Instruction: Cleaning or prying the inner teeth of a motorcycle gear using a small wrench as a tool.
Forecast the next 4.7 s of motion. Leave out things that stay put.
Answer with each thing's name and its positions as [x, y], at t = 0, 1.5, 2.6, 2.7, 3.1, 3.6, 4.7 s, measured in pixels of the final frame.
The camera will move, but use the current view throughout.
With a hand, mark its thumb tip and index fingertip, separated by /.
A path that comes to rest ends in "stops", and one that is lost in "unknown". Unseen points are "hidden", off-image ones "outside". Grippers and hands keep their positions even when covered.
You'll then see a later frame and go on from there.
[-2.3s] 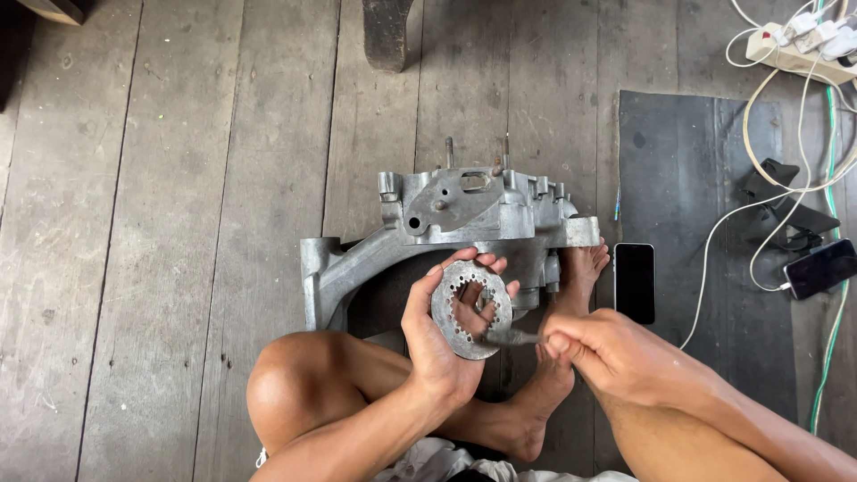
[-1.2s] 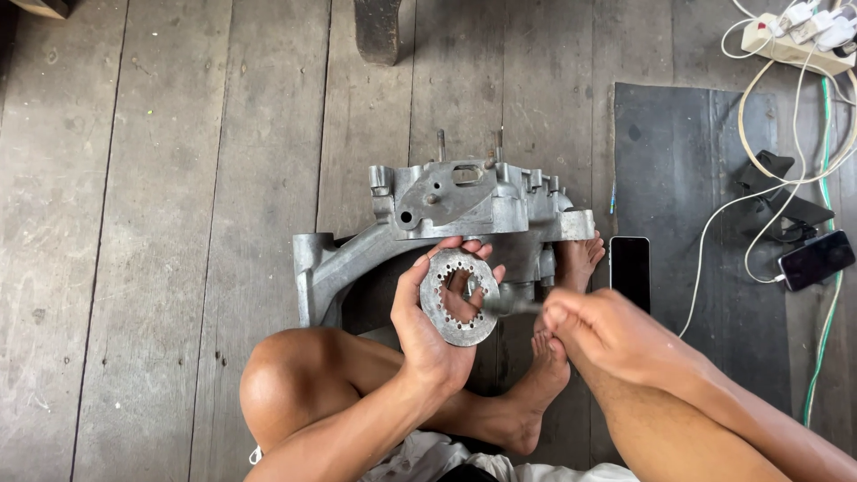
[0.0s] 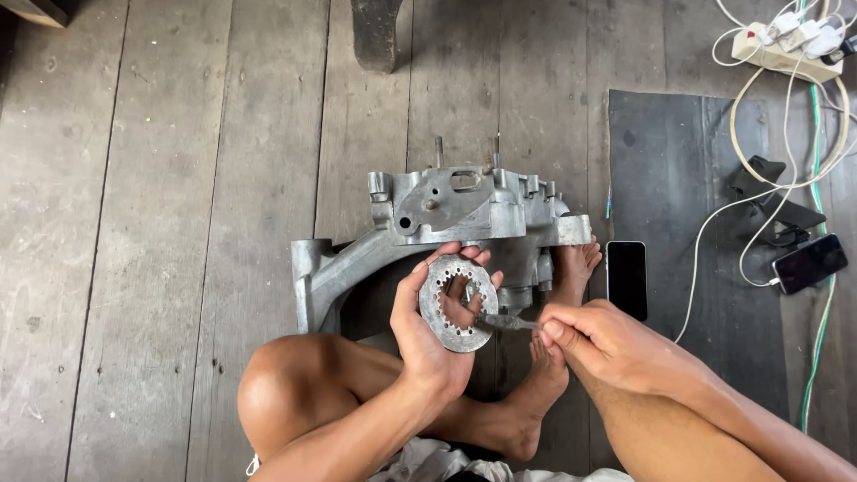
small slim brush-like hand tool: [522, 324] [522, 331] [523, 324] [525, 319] [522, 324] [523, 321] [528, 306]

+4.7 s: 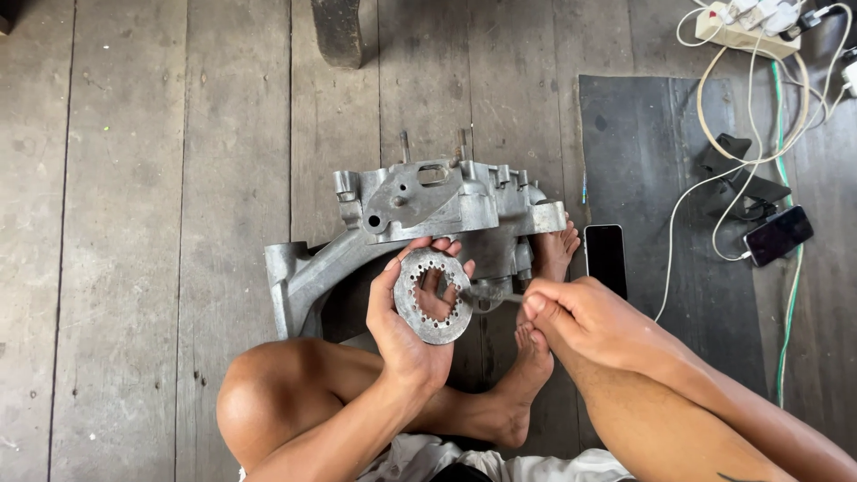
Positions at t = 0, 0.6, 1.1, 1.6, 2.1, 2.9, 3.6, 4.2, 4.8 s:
round metal gear plate with inner teeth: [434, 296] [435, 297] [433, 295] [462, 304] [469, 308] [449, 297] [498, 292] [510, 282] [556, 271]
small slim brush-like hand tool: [506, 296] [507, 304] [508, 292] [508, 276] [504, 299] [509, 325] [534, 237] [542, 241] [588, 229]
left hand: [398, 263]/[428, 241] [397, 265]/[430, 242] [397, 264]/[424, 246] [424, 257]/[480, 247] [450, 261]/[491, 252] [416, 256]/[458, 237] [455, 268]/[489, 251] [350, 294]/[323, 247] [332, 293]/[321, 234]
right hand: [528, 307]/[529, 338] [531, 300]/[525, 330] [544, 296]/[531, 312] [526, 285]/[523, 296] [527, 312]/[529, 337] [529, 325]/[537, 348] [528, 271]/[529, 277] [540, 266]/[550, 278] [583, 251]/[595, 253]

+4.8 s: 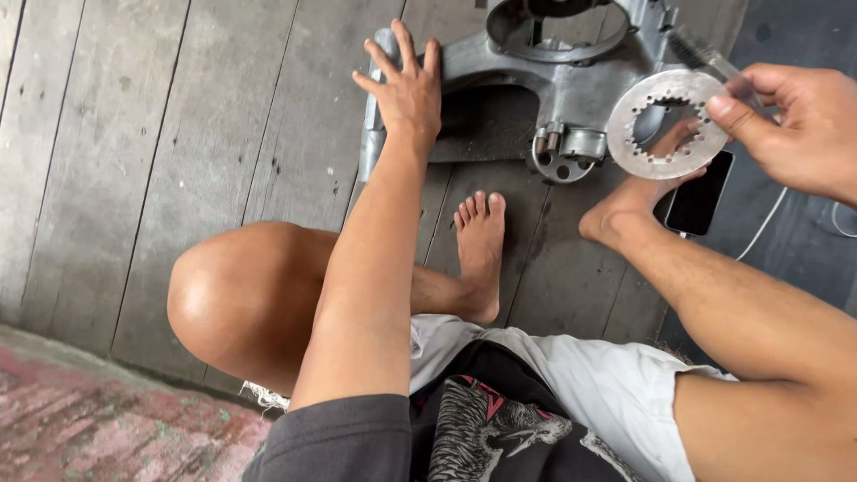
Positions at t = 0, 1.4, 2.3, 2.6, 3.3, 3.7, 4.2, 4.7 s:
round metal gear plate with inner teeth: [668, 125] [534, 123] [485, 149] [490, 159] [465, 151] stops
small slim brush-like hand tool: [730, 75] [532, 86] [522, 122] [532, 139] [499, 149] [503, 158] [502, 154] [483, 147]
left hand: [419, 109]/[429, 39] [392, 94]/[396, 58] [396, 77]/[398, 26] [395, 81]/[380, 36] [402, 71]/[379, 32] [405, 72]/[379, 29] [407, 73]/[381, 28] [411, 36]/[411, 24]
right hand: [713, 100]/[723, 111] [550, 101]/[549, 105] [514, 143]/[518, 161] [519, 157]/[519, 177] [478, 162]/[480, 177] [480, 174]/[506, 156] [479, 176]/[502, 151] [486, 176]/[485, 161]

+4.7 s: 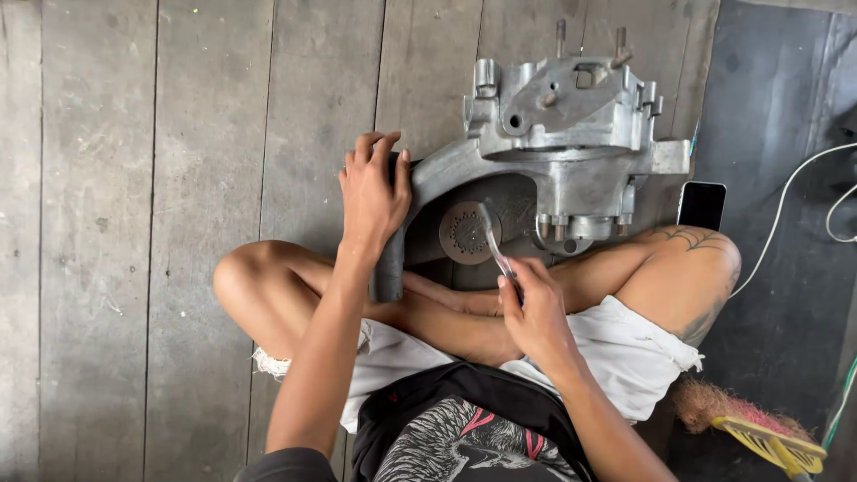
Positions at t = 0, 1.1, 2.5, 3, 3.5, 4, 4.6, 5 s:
small slim brush-like hand tool: [495, 246] [456, 227] [513, 241] [509, 260] [512, 248] [495, 231] [500, 253] [500, 244]
left hand: [405, 157]/[401, 139] [395, 162]/[393, 148] [495, 258]/[462, 212] stops
right hand: [505, 277]/[499, 260] [470, 251]/[468, 263] [525, 263]/[512, 282] [524, 285]/[515, 306] [522, 268]/[511, 284] [504, 255]/[490, 271] [513, 279]/[502, 303] [512, 267]/[506, 293]

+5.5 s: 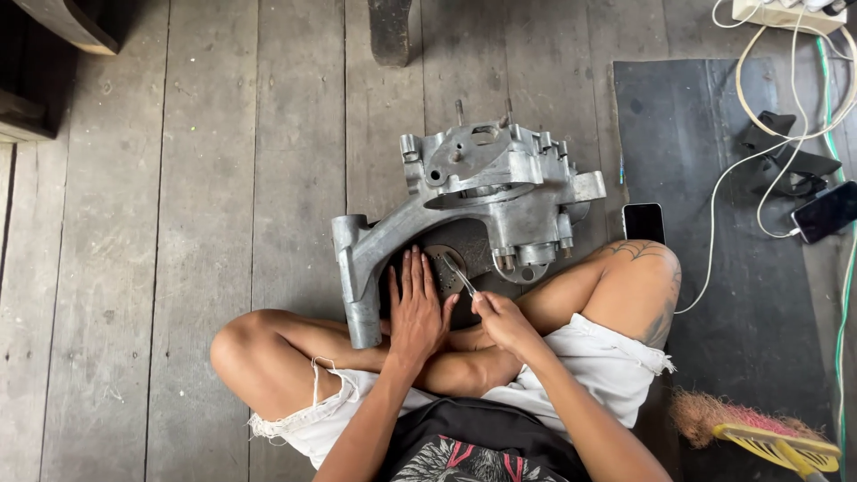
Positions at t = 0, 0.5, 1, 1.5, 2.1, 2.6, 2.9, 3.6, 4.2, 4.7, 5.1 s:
small slim brush-like hand tool: [465, 280] [477, 286] [483, 287] [482, 289] [474, 298] [484, 289] [475, 282] [455, 274] [455, 264] [464, 267] [489, 287]
right hand: [479, 298]/[472, 314] [499, 307]/[482, 283] [502, 312]/[487, 288] [500, 323]/[482, 297] [497, 323]/[480, 299] [502, 313]/[489, 291] [493, 305]/[479, 283] [474, 296]/[461, 274] [471, 285]/[456, 264] [481, 286]/[469, 267] [507, 311]/[493, 290]

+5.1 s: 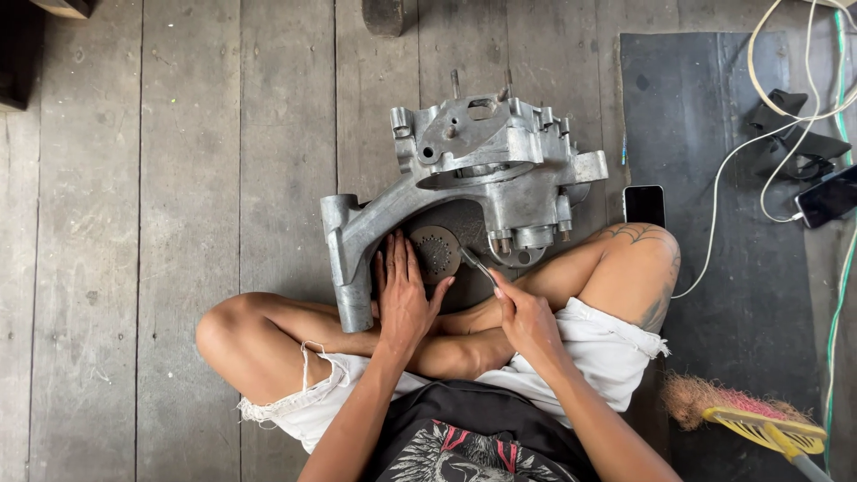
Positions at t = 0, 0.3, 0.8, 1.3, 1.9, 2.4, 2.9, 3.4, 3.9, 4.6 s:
small slim brush-like hand tool: [483, 270] [465, 246] [468, 243] [463, 244] [468, 253] [462, 256] [469, 258] [467, 259] [470, 276] [468, 254]
right hand: [501, 294]/[487, 273] [482, 268]/[469, 247] [482, 266]/[471, 246] [478, 267]/[467, 245] [485, 278]/[474, 255] [478, 277]/[466, 256] [487, 281]/[474, 258] [485, 283]/[474, 261] [486, 300]/[475, 276] [481, 274]/[473, 254]

